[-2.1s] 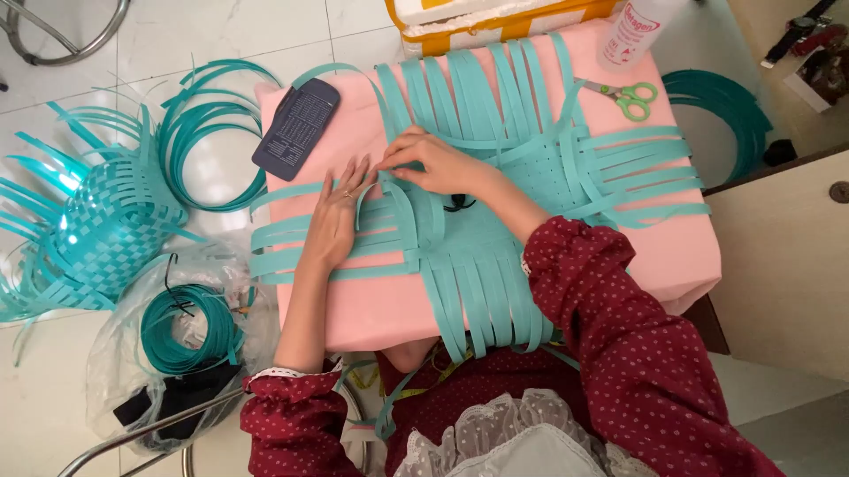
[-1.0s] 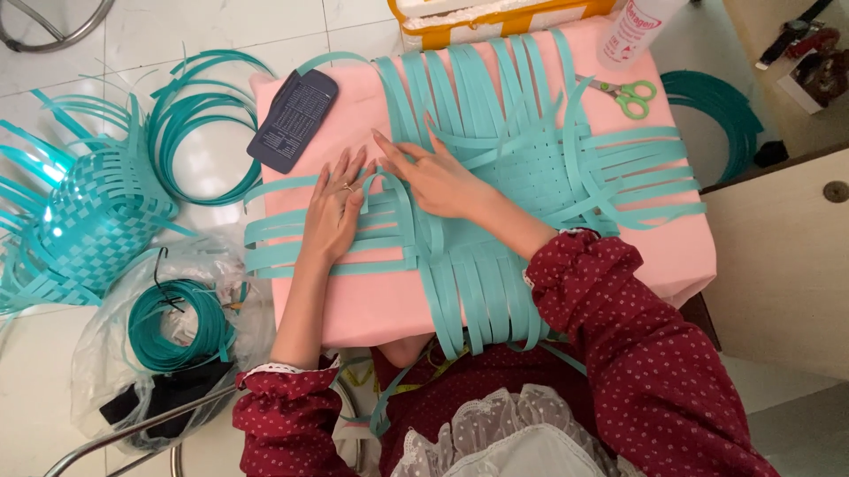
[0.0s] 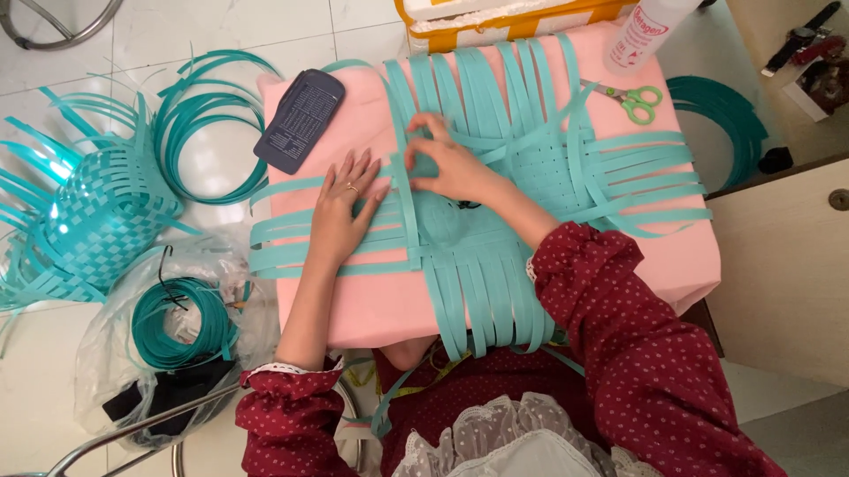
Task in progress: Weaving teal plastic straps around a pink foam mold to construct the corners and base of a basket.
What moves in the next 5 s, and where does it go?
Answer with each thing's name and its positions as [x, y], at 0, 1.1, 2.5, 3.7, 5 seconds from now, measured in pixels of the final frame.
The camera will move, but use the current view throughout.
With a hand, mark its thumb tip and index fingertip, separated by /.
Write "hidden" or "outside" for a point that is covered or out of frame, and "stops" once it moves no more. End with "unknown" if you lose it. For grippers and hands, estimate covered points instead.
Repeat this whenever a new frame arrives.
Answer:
left hand: [387, 194]/[380, 160] [397, 175]/[395, 150] [411, 189]/[353, 119] [408, 182]/[410, 162] [395, 195]/[406, 171]
right hand: [406, 185]/[412, 165] [453, 175]/[468, 174] [459, 178]/[478, 177] [446, 182]/[472, 170] [453, 276]/[419, 250]

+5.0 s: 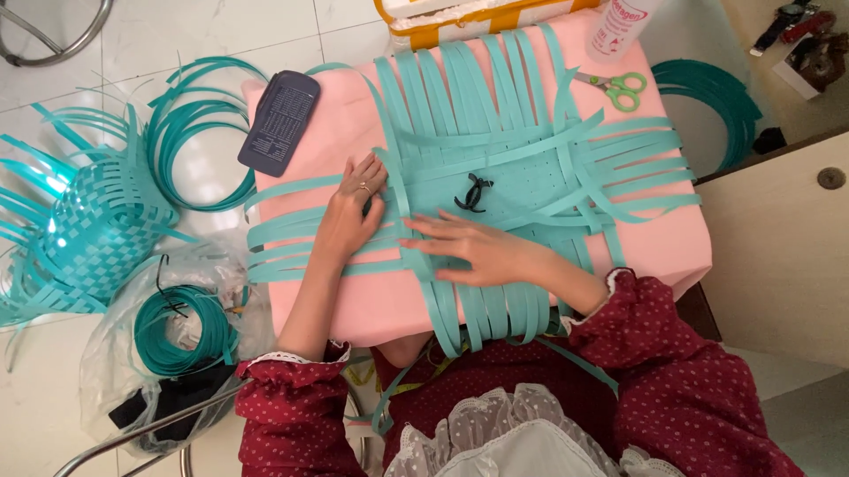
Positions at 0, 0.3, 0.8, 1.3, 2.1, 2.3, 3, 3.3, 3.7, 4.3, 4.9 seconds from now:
left hand: [377, 194]/[387, 169] [377, 191]/[393, 158] [374, 197]/[398, 163] [377, 205]/[398, 162] [382, 199]/[399, 163] [383, 199]/[401, 169] [378, 201]/[395, 163] [368, 226]/[351, 173] [411, 273]/[403, 221] [412, 272]/[400, 219] [396, 305]/[375, 326]
right hand: [437, 272]/[401, 248] [408, 259]/[395, 256] [410, 263]/[398, 257] [404, 265]/[405, 263] [404, 269]/[405, 265] [403, 270]/[406, 265] [405, 284]/[410, 276] [435, 304]/[401, 243] [442, 303]/[430, 245] [432, 276]/[418, 214] [600, 244]/[608, 244]

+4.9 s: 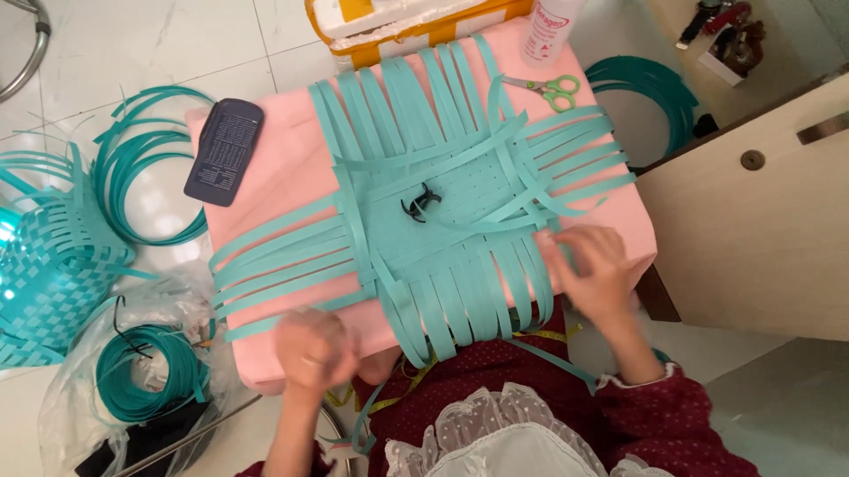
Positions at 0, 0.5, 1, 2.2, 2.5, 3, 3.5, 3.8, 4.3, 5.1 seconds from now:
left hand: [352, 327]/[333, 350] [376, 317]/[322, 206] [378, 295]/[326, 209] [385, 306]/[334, 183] [388, 296]/[346, 181] [382, 279]/[363, 185] [392, 283]/[358, 185] [390, 277]/[361, 184] [367, 315]/[321, 191] [357, 306]/[317, 196]
right hand: [544, 246]/[553, 245] [539, 241]/[576, 156] [525, 228]/[527, 181] [417, 302]/[368, 189] [422, 292]/[362, 172] [422, 284]/[361, 187] [430, 287]/[365, 174] [429, 282]/[361, 181] [401, 299]/[363, 198] [356, 294]/[330, 199]

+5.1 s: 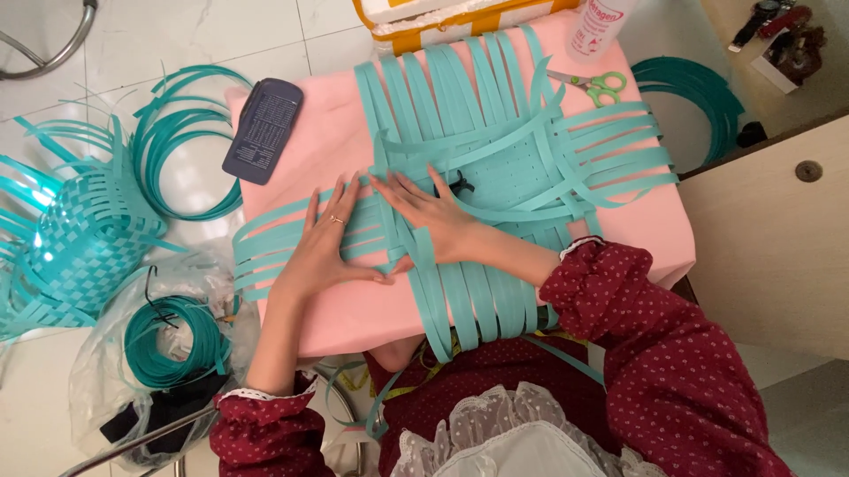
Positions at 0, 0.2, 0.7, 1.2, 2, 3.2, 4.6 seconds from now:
teal woven strap basket base: [474, 188] [474, 189] [474, 186] [474, 187] [507, 185] [501, 192] [488, 193]
left hand: [391, 290]/[360, 178] [390, 284]/[356, 180] [391, 278]/[365, 188] [391, 282]/[366, 187] [409, 359]/[411, 368] [537, 229]/[537, 223] unknown
right hand: [390, 279]/[372, 182] [399, 269]/[373, 177] [420, 206]/[378, 177] [389, 180]/[372, 176] [759, 212]/[744, 206] [618, 228]/[617, 200] [604, 217]/[581, 145]

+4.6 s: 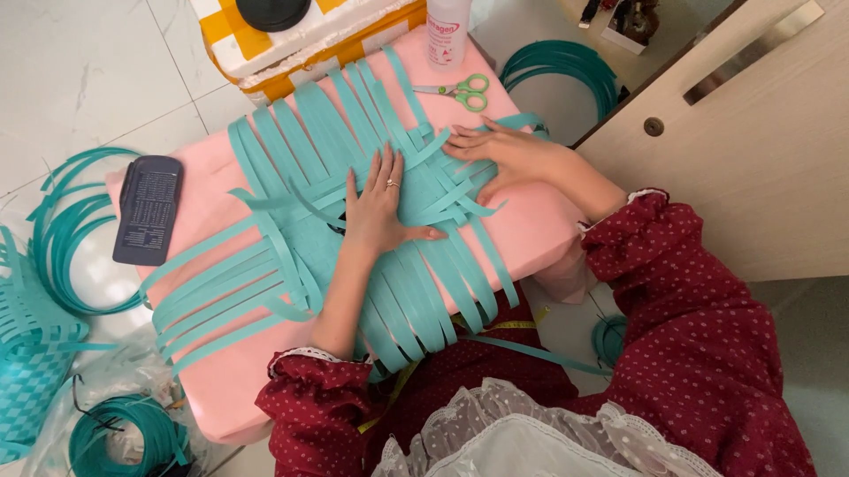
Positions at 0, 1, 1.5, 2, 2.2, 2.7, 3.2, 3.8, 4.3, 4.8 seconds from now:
right hand: [479, 212]/[444, 151] [481, 216]/[486, 207] [474, 206]/[474, 204] [477, 245]/[489, 239] [467, 223]/[475, 215] [450, 209]/[463, 176] [443, 227]/[458, 151] [439, 216]/[467, 134] [441, 209]/[464, 127] [438, 216]/[459, 130]

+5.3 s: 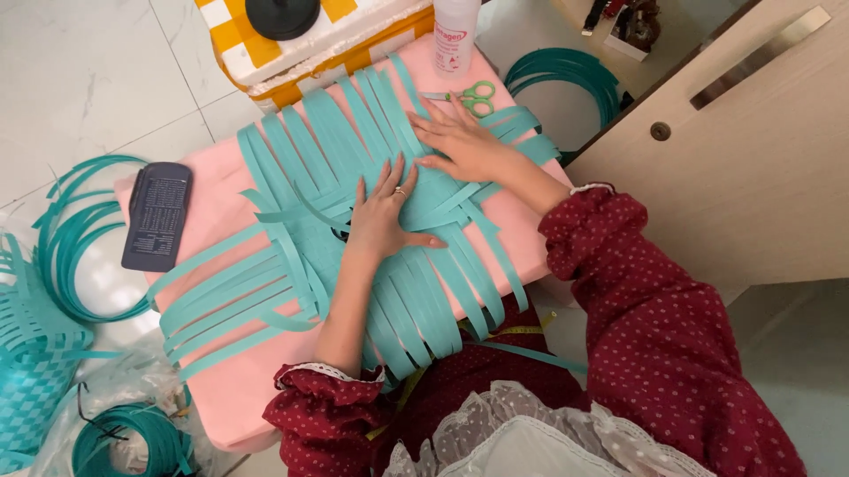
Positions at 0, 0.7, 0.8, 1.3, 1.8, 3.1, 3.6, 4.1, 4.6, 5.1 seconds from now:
left hand: [443, 251]/[416, 167] [445, 253]/[393, 160] [444, 252]/[392, 160] [445, 253]/[393, 153] [446, 254]/[401, 151] [448, 250]/[402, 148] [448, 251]/[403, 147] [449, 248]/[407, 130] [449, 252]/[433, 149] [446, 249]/[435, 163]
right hand: [418, 164]/[408, 130] [420, 183]/[408, 134] [420, 185]/[411, 140] [422, 181]/[415, 154] [420, 182]/[417, 160] [476, 205]/[460, 152] [471, 232]/[467, 172] [485, 213]/[466, 150] [462, 227]/[460, 151] [460, 231]/[450, 188]

